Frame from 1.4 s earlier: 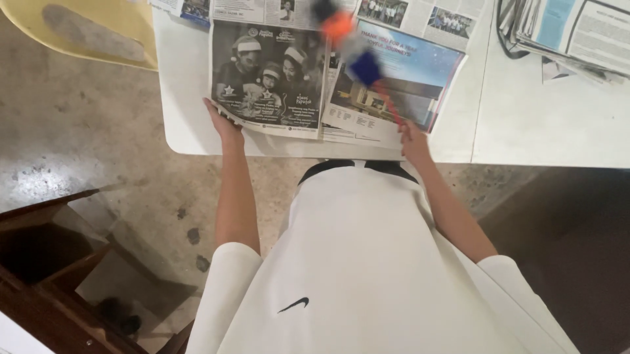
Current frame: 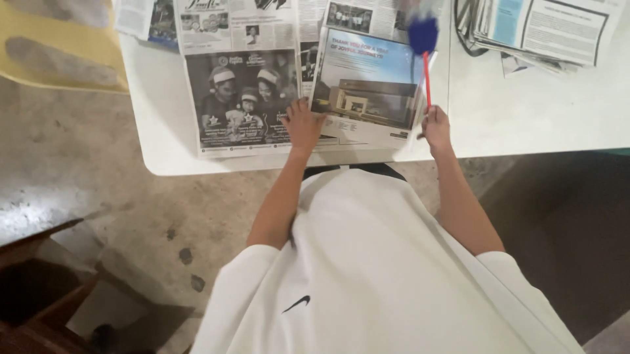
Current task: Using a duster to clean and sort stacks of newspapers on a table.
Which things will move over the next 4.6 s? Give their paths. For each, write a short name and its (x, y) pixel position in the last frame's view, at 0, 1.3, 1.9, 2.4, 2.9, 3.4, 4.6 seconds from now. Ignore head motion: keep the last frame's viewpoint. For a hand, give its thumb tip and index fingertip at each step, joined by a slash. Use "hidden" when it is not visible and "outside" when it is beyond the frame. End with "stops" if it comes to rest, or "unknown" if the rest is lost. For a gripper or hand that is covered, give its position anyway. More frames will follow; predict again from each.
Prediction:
multicolored duster with red handle: (423, 31) (456, 33) (451, 50) (469, 32) (404, 38) (276, 109) (367, 44)
Manila Bulletin newspaper with drought headline: (305, 69) (302, 87) (298, 88) (299, 89) (297, 87) (304, 84) (310, 81)
left hand: (326, 115)/(305, 98) (306, 139)/(285, 133) (381, 149)/(386, 137) (318, 111)/(317, 110) (228, 129)/(227, 126) (205, 112)/(209, 103) (218, 126)/(215, 126)
right hand: (435, 106)/(423, 114) (473, 104)/(462, 110) (475, 119)/(464, 126) (476, 108)/(463, 116) (433, 109)/(422, 118) (369, 124)/(363, 122) (409, 111)/(400, 120)

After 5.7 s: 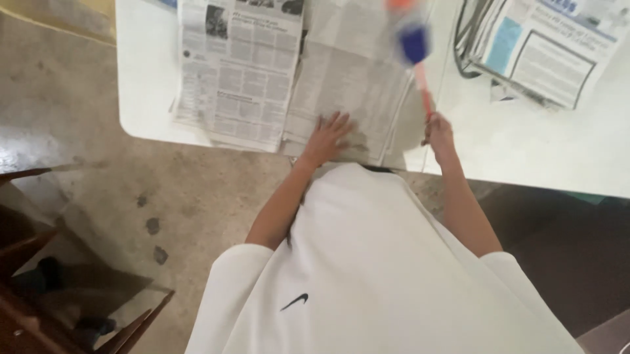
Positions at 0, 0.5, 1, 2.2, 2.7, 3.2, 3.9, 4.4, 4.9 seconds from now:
multicolored duster with red handle: (411, 37) (455, 42) (433, 36) (238, 83) (342, 31) (413, 39) (384, 45) stops
Manila Bulletin newspaper with drought headline: (297, 71) (293, 61) (276, 68) (290, 63) (284, 62) (283, 60) (266, 61) (259, 59) (268, 63)
left hand: (347, 146)/(354, 124) (344, 120)/(350, 119) (236, 84)/(241, 77) (205, 112)/(212, 112) (198, 106)/(196, 109) (190, 113)/(175, 134) (226, 112)/(188, 111) (189, 121)/(149, 127) (173, 110)/(139, 104)
right hand: (437, 116)/(426, 123) (473, 121)/(460, 128) (449, 114)/(437, 121) (338, 119)/(334, 119) (371, 105)/(364, 116) (416, 121)/(406, 126) (374, 115)/(378, 110) (337, 104)/(359, 88) (340, 123)/(363, 101)

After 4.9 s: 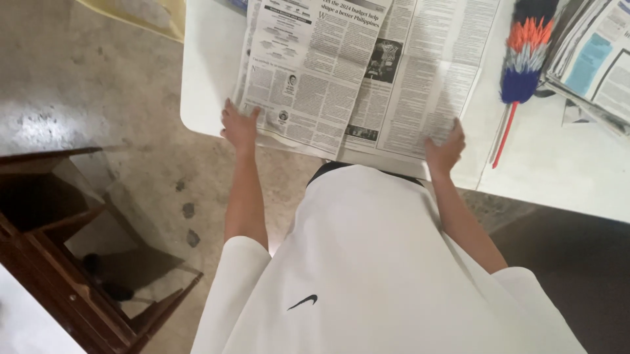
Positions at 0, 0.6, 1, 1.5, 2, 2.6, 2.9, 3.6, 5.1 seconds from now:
Manila Bulletin newspaper with drought headline: (362, 71) (357, 75) (369, 73) (374, 69) (333, 66) (344, 60) (345, 54) (355, 62) (368, 48)
left hand: (259, 108)/(229, 100) (260, 113)/(241, 109) (266, 110)/(261, 111) (260, 111)/(266, 114) (298, 112)/(275, 101) (272, 75)/(265, 70) (289, 82)/(269, 66) (287, 92)/(288, 86) (328, 102)/(328, 85)
right hand: (426, 138)/(456, 118) (434, 131)/(444, 129) (471, 116)/(481, 102) (489, 112)/(494, 81) (354, 102)/(356, 70) (376, 134)/(378, 111) (383, 133)/(385, 112) (392, 97)/(397, 96) (403, 75)/(386, 67)

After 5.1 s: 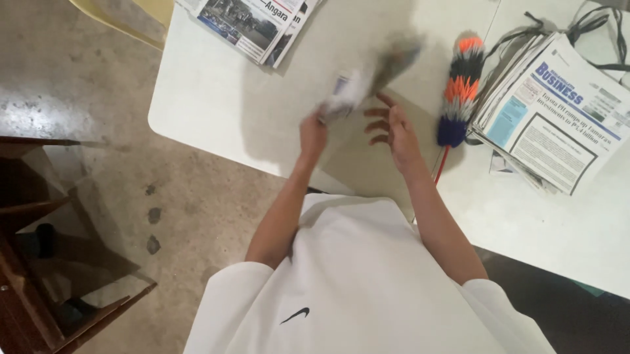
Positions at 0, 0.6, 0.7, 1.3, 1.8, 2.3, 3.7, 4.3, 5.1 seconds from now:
multicolored duster with red handle: (458, 110) (458, 110) (458, 110) (458, 110) (458, 110) (458, 110) (458, 110) (463, 97) (317, 80)
Manila Bulletin newspaper with drought headline: (366, 79) (312, 80) (309, 67) outside outside stops
Business newspaper with blue sidebar: (554, 116) (554, 116) (554, 116) (554, 116) (554, 116) (554, 116) (523, 108) (337, 78) (323, 76)
left hand: (323, 122)/(325, 106) (288, 103)/(287, 102) (284, 95)/(284, 94) (197, 8)/(193, 8) (222, 40)/(204, 3) (335, 92)/(341, 78) (395, 88)/(393, 80) (281, 115)/(273, 95) (286, 115)/(283, 97)
right hand: (394, 105)/(380, 96) (341, 118)/(351, 107) (339, 107)/(349, 98) (264, 5)/outside (286, 76)/(288, 68) (411, 121)/(411, 114) (423, 133)/(418, 132) (430, 171)/(457, 167) (340, 170)/(343, 158)

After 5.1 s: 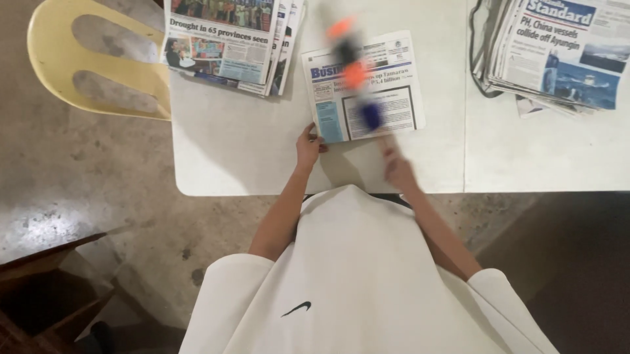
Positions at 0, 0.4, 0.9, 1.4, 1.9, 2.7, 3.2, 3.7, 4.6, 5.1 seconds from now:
multicolored duster with red handle: (360, 93) (403, 83) (387, 94) (430, 61) (430, 61) (430, 61) (444, 65) (359, 84) (408, 72) (384, 66)
Business newspaper with blue sidebar: (364, 88) (367, 86) (368, 81) (367, 79) (357, 69) (359, 44) (340, 94) (353, 62) (383, 31) (404, 12)
left hand: (321, 138)/(313, 124) (328, 136)/(321, 126) (338, 126)/(334, 129) (346, 123)/(339, 127) (345, 111)/(338, 116) (328, 49)/(329, 51) (297, 127)/(278, 103) (306, 107)/(297, 77) (324, 107)/(317, 86) (365, 121)/(361, 97)
right hand: (386, 172)/(385, 160) (425, 159)/(424, 160) (438, 150)/(434, 151) (431, 125)/(441, 111) (352, 88)/(352, 87) outside (439, 138)/(453, 128) (408, 129)/(407, 132) (428, 138)/(427, 145) (421, 124)/(419, 133)

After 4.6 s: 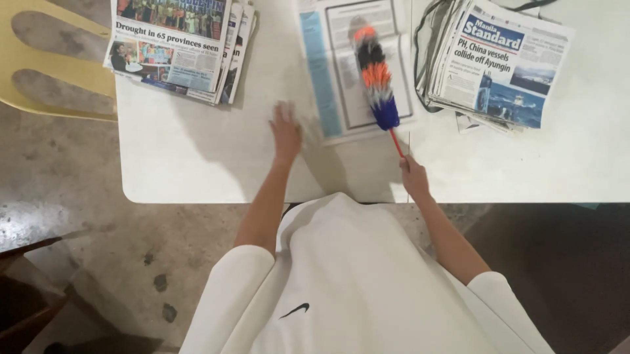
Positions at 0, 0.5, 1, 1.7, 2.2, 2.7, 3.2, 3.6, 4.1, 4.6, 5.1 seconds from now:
multicolored duster with red handle: (380, 94) (357, 88) (370, 70) (375, 71) (411, 87) (410, 90) (425, 87) (405, 72) (368, 70) (290, 72) (251, 64)
Business newspaper with blue sidebar: (354, 54) (377, 36) (374, 46) (370, 58) (355, 57) (355, 65) (360, 73) (318, 81) (320, 76) stops
left hand: (298, 126)/(291, 106) (340, 140)/(335, 117) (329, 156)/(325, 136) (333, 142)/(331, 124) (360, 142)/(362, 125) (357, 142)/(362, 128) (340, 123)/(342, 123) (268, 122)/(267, 119) (222, 142)/(209, 141) (310, 132)/(315, 131) (256, 126)/(255, 124)
right hand: (401, 158)/(400, 165) (395, 145)/(392, 153) (404, 127)/(401, 132) (414, 137)/(413, 135) (432, 158)/(426, 162) (431, 160)/(423, 167) (441, 159)/(430, 166) (400, 148)/(395, 148) (372, 144)/(364, 149) (371, 147)/(370, 142) (385, 146)/(386, 134)

